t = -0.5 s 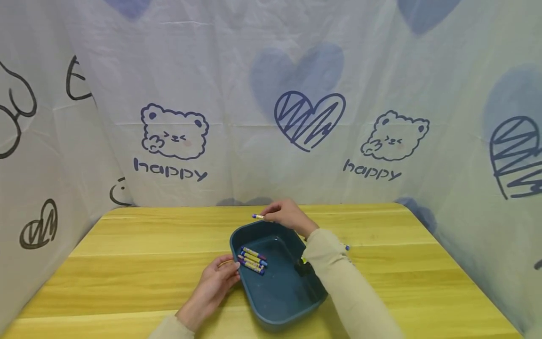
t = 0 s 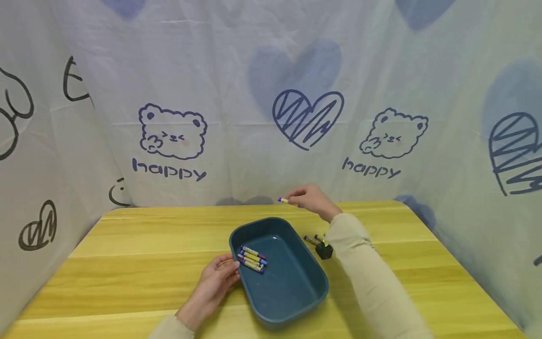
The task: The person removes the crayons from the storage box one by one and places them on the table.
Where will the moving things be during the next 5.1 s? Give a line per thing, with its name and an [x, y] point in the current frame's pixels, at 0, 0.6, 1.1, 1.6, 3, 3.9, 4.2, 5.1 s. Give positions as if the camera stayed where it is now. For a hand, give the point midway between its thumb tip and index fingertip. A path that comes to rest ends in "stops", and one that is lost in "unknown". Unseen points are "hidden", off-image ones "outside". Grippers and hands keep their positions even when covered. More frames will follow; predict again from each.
light purple crayon with yellow wrapper: [290, 202] [317, 208] [331, 218] [341, 230] [345, 239] stops
right hand: [285, 199] [311, 203] [324, 214] [334, 225] [338, 234] [335, 220] [322, 215] [273, 212]

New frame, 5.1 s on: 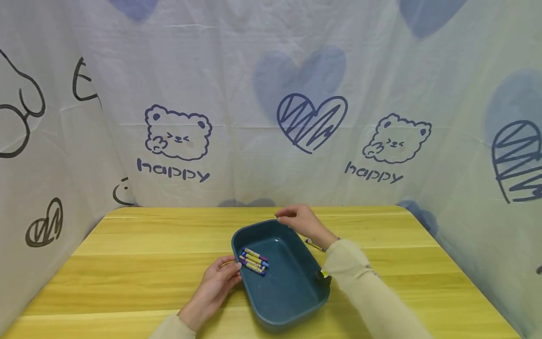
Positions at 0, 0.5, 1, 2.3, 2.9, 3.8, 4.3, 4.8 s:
light blue crayon with yellow wrapper: [256, 259] [256, 259] [256, 259] [255, 254] [258, 245] [273, 219] [296, 213] [321, 215]
right hand: [275, 214] [257, 232] [251, 246] [251, 248] [255, 240] [268, 216] [289, 209] [313, 211]

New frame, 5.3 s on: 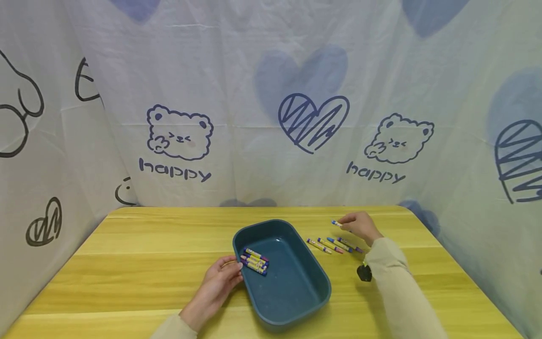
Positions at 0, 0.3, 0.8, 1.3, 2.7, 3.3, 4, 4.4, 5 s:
light blue crayon with yellow wrapper: [344, 226] [351, 234] [360, 242] stops
right hand: [334, 222] [343, 228] [352, 236] [352, 238] [319, 213] [283, 216] [259, 237] [256, 244] [254, 248]

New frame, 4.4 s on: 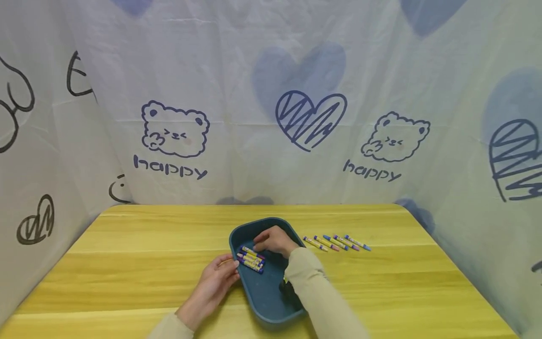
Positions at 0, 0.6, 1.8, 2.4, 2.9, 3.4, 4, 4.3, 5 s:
dark purple crayon with yellow wrapper: [253, 252] [254, 252] [251, 238] [262, 218] [288, 217] [308, 228] [327, 243] [336, 250] [347, 259]
right hand: [253, 241] [251, 246] [249, 233] [261, 215] [285, 214] [303, 223] [323, 239] [330, 245] [340, 254]

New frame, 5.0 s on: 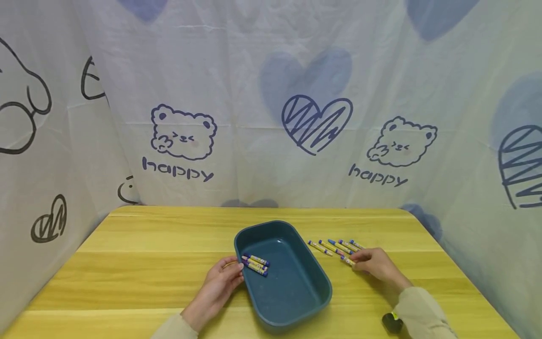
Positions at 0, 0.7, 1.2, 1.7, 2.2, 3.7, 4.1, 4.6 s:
right hand: [345, 259] [345, 260] [345, 260] [349, 250] [333, 231] [270, 227] [263, 234] [259, 242]

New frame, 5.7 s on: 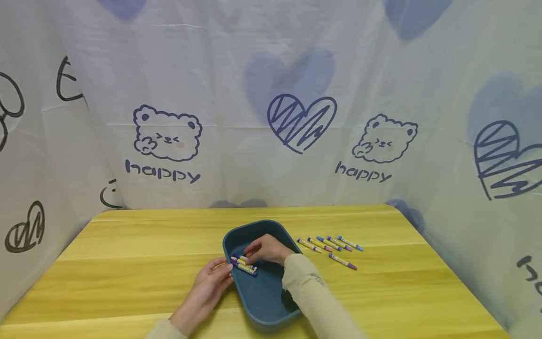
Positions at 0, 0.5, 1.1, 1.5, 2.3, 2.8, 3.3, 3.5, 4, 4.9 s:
dark blue crayon with yellow wrapper: [246, 260] [247, 260] [250, 251] [252, 246] [263, 216] [280, 220] [302, 228] [310, 231] [325, 246] [350, 255]
right hand: [245, 254] [246, 256] [248, 246] [249, 240] [260, 213] [277, 216] [297, 223] [305, 227] [320, 241] [344, 252]

